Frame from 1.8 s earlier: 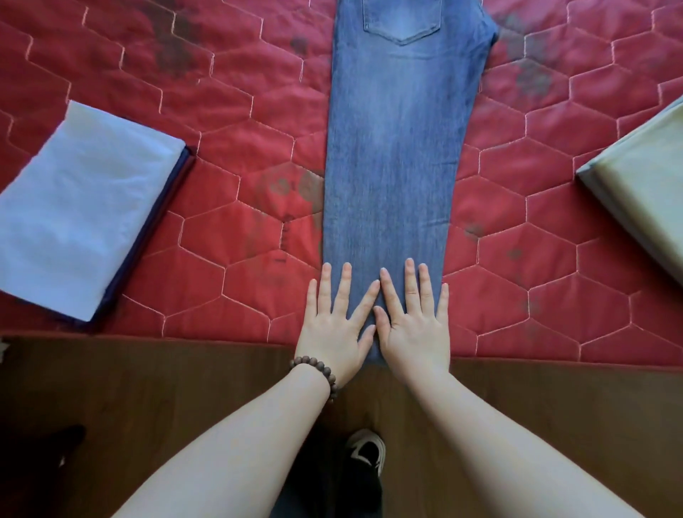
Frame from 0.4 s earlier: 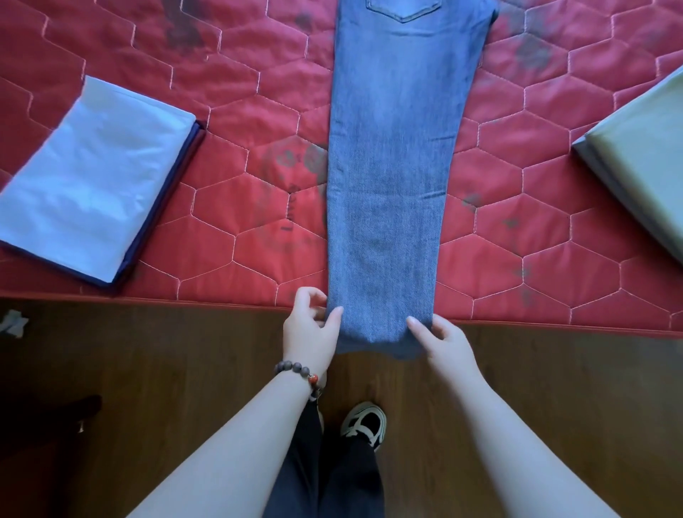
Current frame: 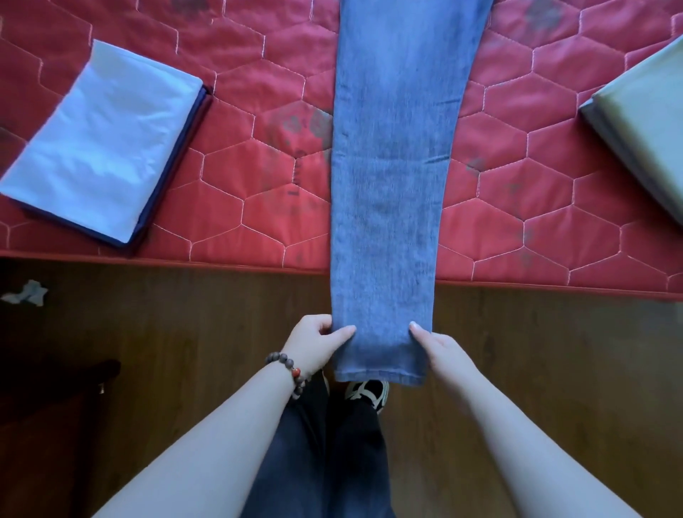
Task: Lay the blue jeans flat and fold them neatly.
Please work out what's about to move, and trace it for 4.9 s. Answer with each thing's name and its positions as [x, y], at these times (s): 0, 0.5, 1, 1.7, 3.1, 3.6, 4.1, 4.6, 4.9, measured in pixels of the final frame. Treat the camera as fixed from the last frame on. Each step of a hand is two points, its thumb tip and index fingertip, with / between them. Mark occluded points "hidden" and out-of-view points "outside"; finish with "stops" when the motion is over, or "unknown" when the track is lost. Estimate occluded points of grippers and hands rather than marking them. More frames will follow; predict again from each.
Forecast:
blue jeans: [393, 144] [393, 144] [402, 117] [402, 117] [408, 113] [409, 89] [403, 120] stops
left hand: [353, 325]/[351, 337] [346, 351]/[339, 328] [353, 308]/[349, 285] [398, 86]/[395, 51] outside outside outside [389, 133]/[387, 98] [375, 204]/[374, 167]
right hand: [409, 322]/[393, 343] [405, 360]/[408, 340] [432, 327]/[434, 308] [404, 94]/[410, 68] outside outside outside [396, 130]/[403, 100] [398, 211]/[396, 179]

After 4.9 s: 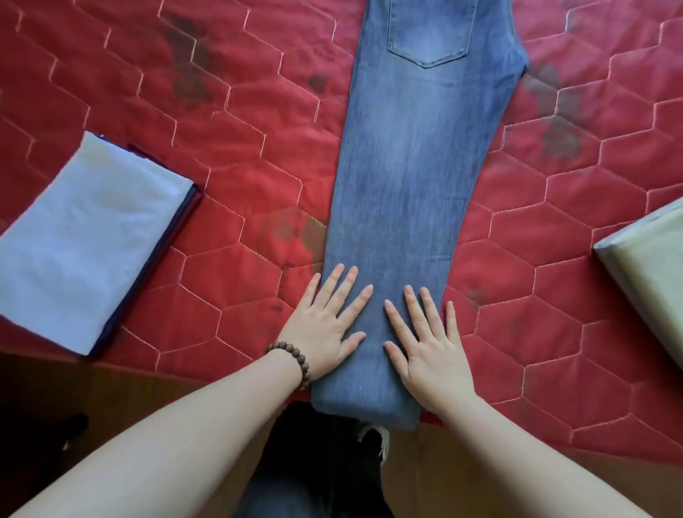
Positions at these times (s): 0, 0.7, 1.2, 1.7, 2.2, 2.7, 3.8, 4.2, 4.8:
blue jeans: [406, 192] [403, 216] [407, 198] [403, 198] [403, 201] [413, 156] [418, 121] stops
left hand: [363, 331]/[366, 286] [329, 328]/[346, 345] [352, 282]/[339, 301] [373, 142]/[378, 133] [383, 92]/[383, 104] outside [405, 76]/[408, 36] [370, 147]/[357, 106] [376, 244]/[354, 205]
right hand: [387, 341]/[389, 302] [421, 359]/[403, 368] [430, 294]/[434, 302] [464, 144]/[464, 137] [443, 111]/[440, 114] [463, 1]/[461, 11] [436, 68]/[440, 38] [442, 165]/[459, 128] [403, 244]/[434, 214]

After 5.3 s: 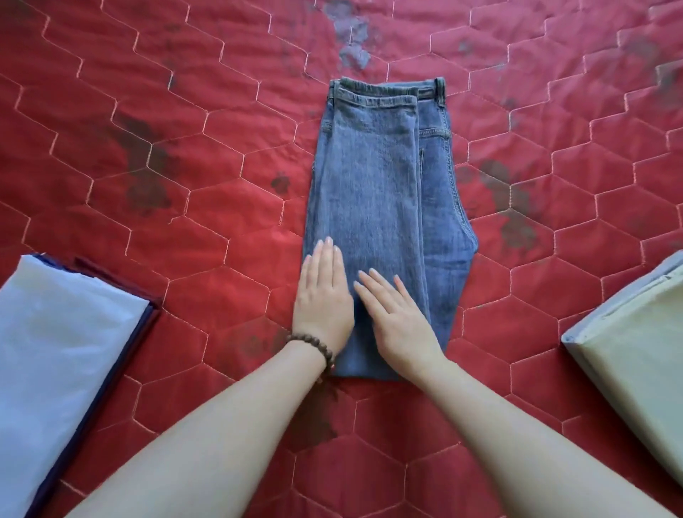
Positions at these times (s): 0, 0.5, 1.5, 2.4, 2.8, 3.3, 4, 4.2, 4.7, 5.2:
blue jeans: [384, 230] [384, 230] [384, 230] [378, 241] [385, 212] [385, 207] [388, 187] stops
left hand: [340, 284]/[332, 248] [365, 279]/[336, 238] [362, 293]/[341, 249] [303, 257]/[337, 244] [324, 233]/[321, 247] [331, 182]/[332, 174] [368, 179]/[370, 136] [365, 188]/[370, 146] [371, 188]/[364, 137] [370, 189]/[363, 142]
right hand: [380, 311]/[361, 285] [353, 148]/[361, 114] [387, 296]/[399, 261] [449, 279]/[396, 270] [422, 247]/[421, 250] [428, 218]/[431, 207] [435, 176]/[453, 157] [363, 228]/[362, 194] [422, 188]/[434, 171] [389, 142]/[402, 114]

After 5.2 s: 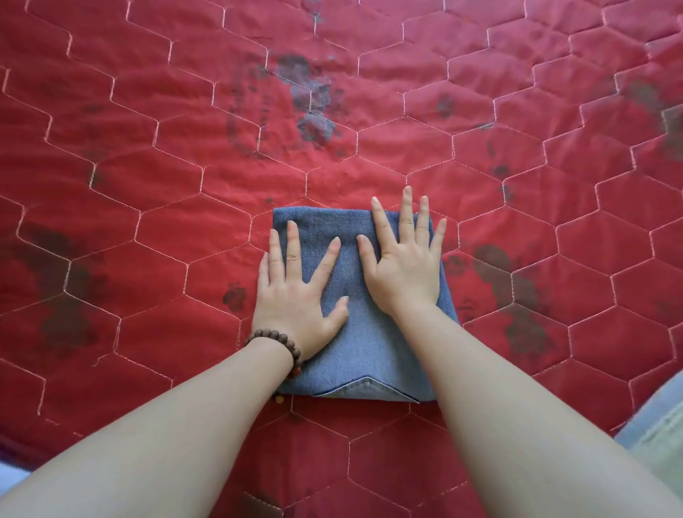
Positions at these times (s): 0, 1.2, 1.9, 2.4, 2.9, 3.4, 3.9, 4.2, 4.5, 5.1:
blue jeans: [360, 302] [359, 317] outside outside outside outside outside outside outside outside
left hand: [345, 295]/[332, 238] [331, 318]/[309, 271] outside/[516, 441] outside outside outside outside outside outside outside
right hand: [364, 235]/[377, 199] [395, 317]/[417, 274] outside/[681, 513] outside outside outside outside outside outside outside

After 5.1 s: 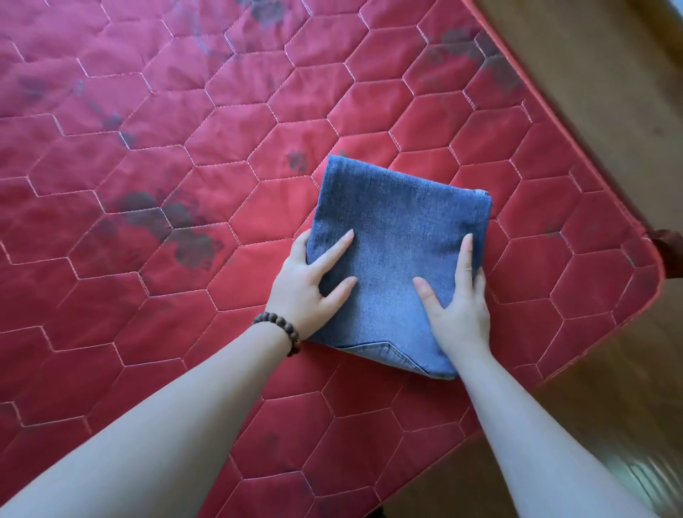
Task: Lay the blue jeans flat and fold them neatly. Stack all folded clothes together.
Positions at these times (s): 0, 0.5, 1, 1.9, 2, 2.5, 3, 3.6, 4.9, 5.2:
blue jeans: [395, 267] [303, 305] [268, 325] [292, 411] stops
white and navy folded clothes pile: outside outside outside outside outside outside outside outside [280, 323] [266, 327]
left hand: [353, 279]/[349, 231] [271, 330]/[249, 284] [230, 366]/[204, 319] outside outside outside outside outside [211, 336]/[153, 279] [178, 345]/[140, 286]
right hand: [415, 278]/[471, 234] [331, 303]/[368, 249] [301, 323]/[326, 264] outside outside outside outside outside [335, 308]/[356, 261] [316, 304]/[331, 255]

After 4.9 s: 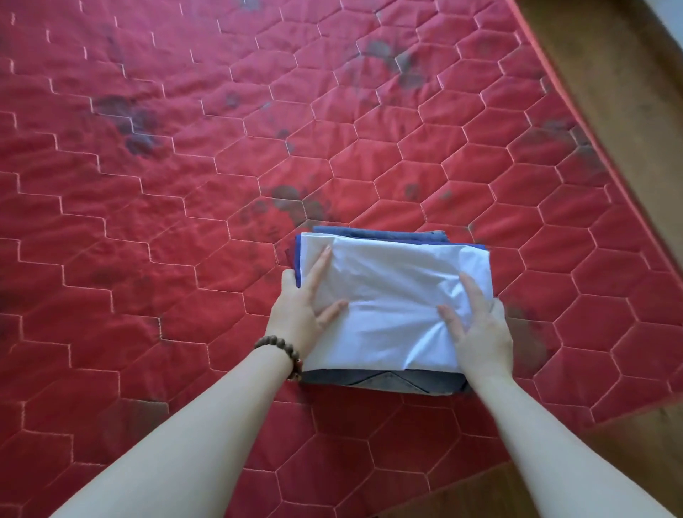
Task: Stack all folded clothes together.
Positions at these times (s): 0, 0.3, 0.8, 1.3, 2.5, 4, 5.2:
blue jeans: [384, 378] [384, 378] [384, 378] [384, 378] [379, 392] hidden outside
white and navy folded clothes pile: [393, 304] [385, 303] [385, 303] [385, 303] [373, 306] hidden outside
left hand: [345, 298]/[326, 245] [336, 293]/[324, 246] [362, 303]/[365, 261] [353, 298]/[342, 250] [337, 310]/[304, 243] unknown
right hand: [441, 303]/[464, 272] [436, 292]/[456, 260] [407, 297]/[428, 259] [423, 305]/[447, 261] [414, 308]/[437, 258] unknown

